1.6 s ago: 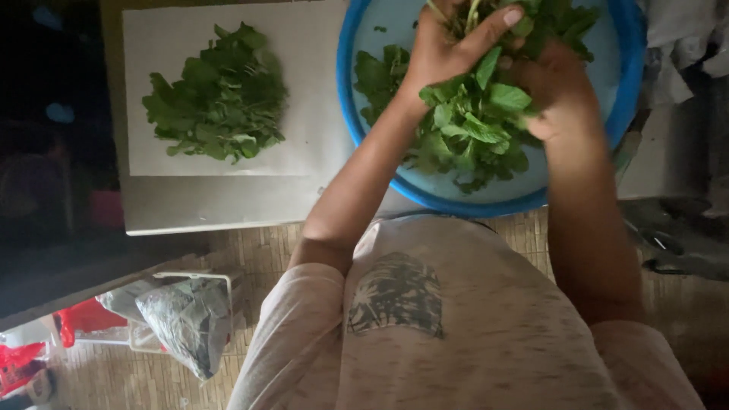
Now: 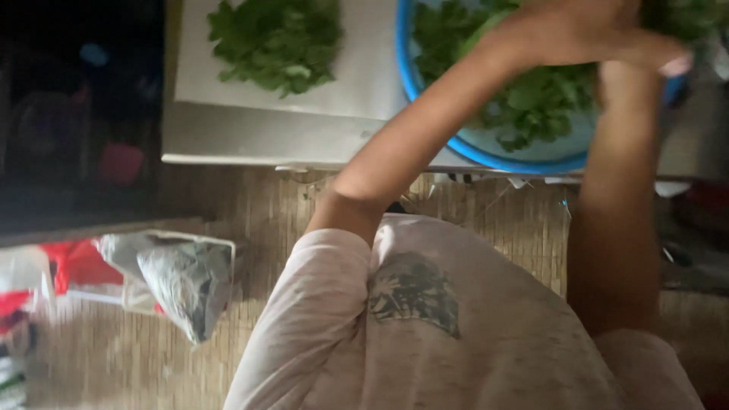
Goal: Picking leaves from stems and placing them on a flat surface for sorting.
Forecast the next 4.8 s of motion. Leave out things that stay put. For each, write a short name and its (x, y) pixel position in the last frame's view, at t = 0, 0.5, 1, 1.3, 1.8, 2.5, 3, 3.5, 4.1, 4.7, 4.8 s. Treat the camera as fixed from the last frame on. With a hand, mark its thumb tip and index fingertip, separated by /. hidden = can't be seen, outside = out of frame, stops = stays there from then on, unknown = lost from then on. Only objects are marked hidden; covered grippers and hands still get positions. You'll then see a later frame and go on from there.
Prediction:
bunch of leafy greens: (678, 23) (459, 22) (321, 16) (318, 42) (286, 36) (275, 25) (297, 33) (276, 44) (274, 45) (280, 48) (282, 50)
right hand: outside outside (321, 46)/outside (309, 58)/(322, 75) (299, 55)/(289, 18) (324, 81)/(307, 31) outside (263, 83)/(276, 19) (276, 74)/(285, 27) (293, 63)/(295, 33) (296, 72)/(298, 40)

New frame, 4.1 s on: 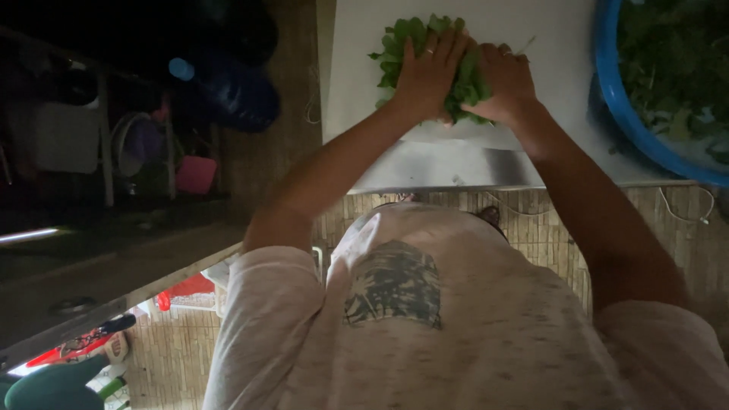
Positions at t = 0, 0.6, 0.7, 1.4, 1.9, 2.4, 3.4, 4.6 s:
bunch of leafy greens: (447, 68) (451, 71) (450, 72) (449, 73) (434, 76) (434, 75) (440, 70) (445, 72)
left hand: (449, 127)/(464, 36) (452, 92)/(461, 46) (448, 94)/(458, 53) (450, 100)/(457, 48) (441, 141)/(469, 123) (441, 136)/(446, 145) (462, 116)/(468, 116) (505, 138)/(501, 145)
right hand: (452, 103)/(465, 48) (477, 91)/(476, 54) (473, 98)/(474, 60) (471, 118)/(466, 49) (466, 100)/(454, 62) (466, 103)/(460, 63) (479, 113)/(471, 68) (481, 105)/(483, 100)

